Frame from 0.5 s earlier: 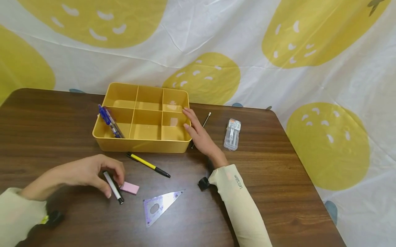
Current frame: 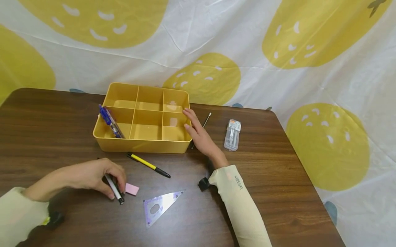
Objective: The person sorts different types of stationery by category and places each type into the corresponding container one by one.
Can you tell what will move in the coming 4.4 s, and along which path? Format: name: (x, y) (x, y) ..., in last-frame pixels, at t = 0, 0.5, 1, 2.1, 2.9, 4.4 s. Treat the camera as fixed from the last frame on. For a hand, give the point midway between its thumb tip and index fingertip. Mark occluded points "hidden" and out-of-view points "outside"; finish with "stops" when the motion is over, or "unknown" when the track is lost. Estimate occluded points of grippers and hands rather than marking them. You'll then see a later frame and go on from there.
white pen with black grip: (111, 183) (107, 182) (105, 186) (104, 186) (114, 180) (110, 148)
left hand: (126, 191) (122, 192) (120, 196) (121, 193) (127, 180) (119, 146)

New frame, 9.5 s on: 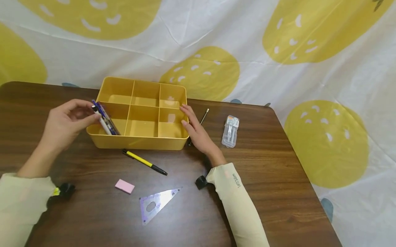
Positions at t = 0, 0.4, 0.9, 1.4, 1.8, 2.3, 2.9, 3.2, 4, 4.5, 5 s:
left hand: (106, 115) (107, 114) (105, 112) (102, 108) (100, 107) (98, 108) (94, 108) (92, 112) (85, 123) (94, 132) (115, 146)

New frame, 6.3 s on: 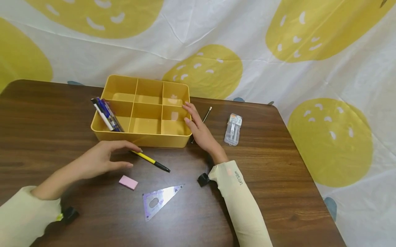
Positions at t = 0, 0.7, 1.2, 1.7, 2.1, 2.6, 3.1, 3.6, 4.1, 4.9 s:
yellow pen with black grip: (148, 159) (149, 162) (145, 163) (146, 163) (145, 163) (145, 169) (144, 168) (145, 169) (144, 164) (140, 155)
left hand: (143, 156) (141, 155) (136, 158) (133, 162) (133, 161) (132, 161) (131, 160) (133, 159) (134, 153) (129, 144)

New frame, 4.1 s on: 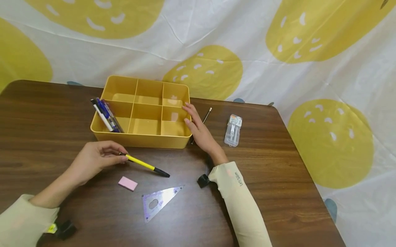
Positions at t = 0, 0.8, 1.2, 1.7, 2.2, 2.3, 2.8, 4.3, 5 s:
yellow pen with black grip: (144, 165) (140, 155) (140, 152) (134, 142) (123, 125) (121, 121) (110, 113) (98, 119) (99, 121)
left hand: (133, 154) (129, 145) (128, 141) (121, 131) (108, 114) (106, 111) (96, 101) (95, 107) (96, 106)

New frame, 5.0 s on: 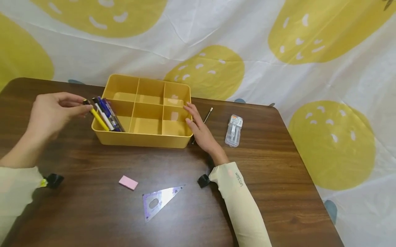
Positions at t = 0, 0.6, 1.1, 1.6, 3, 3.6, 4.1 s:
left hand: (98, 105) (101, 104) (102, 104) (102, 105) (101, 125) (116, 138) (129, 154)

